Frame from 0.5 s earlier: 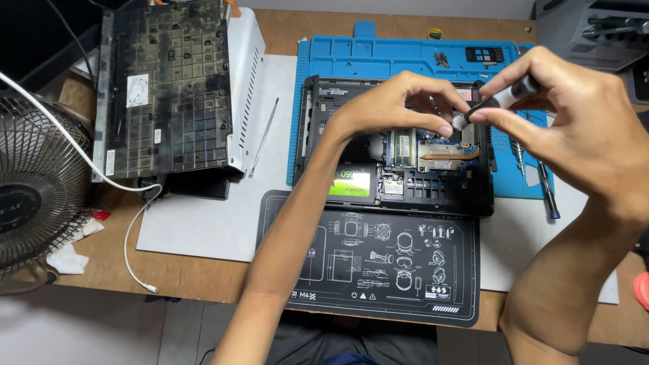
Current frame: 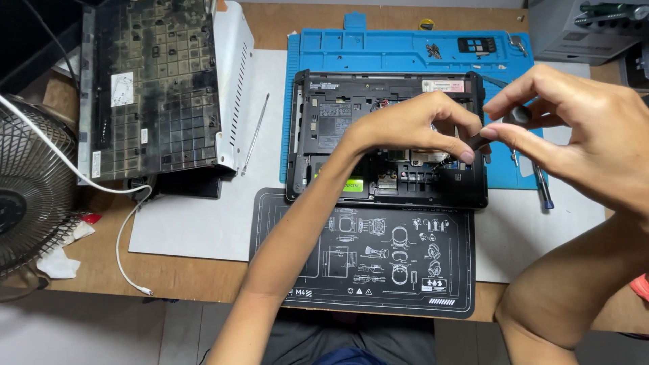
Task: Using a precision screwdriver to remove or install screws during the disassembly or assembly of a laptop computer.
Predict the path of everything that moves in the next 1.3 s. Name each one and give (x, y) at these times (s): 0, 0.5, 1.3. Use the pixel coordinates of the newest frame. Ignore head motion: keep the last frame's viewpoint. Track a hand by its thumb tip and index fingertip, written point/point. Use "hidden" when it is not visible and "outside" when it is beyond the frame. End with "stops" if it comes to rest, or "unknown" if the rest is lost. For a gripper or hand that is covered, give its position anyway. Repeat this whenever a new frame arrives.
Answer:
black and silver precision screwdriver: (497, 129) (496, 142) (484, 139)
left hand: (476, 160)/(472, 159) (477, 172)/(476, 170) (464, 167)/(465, 166)
right hand: (484, 130)/(492, 114) (490, 148)/(491, 134) (485, 152)/(485, 131)

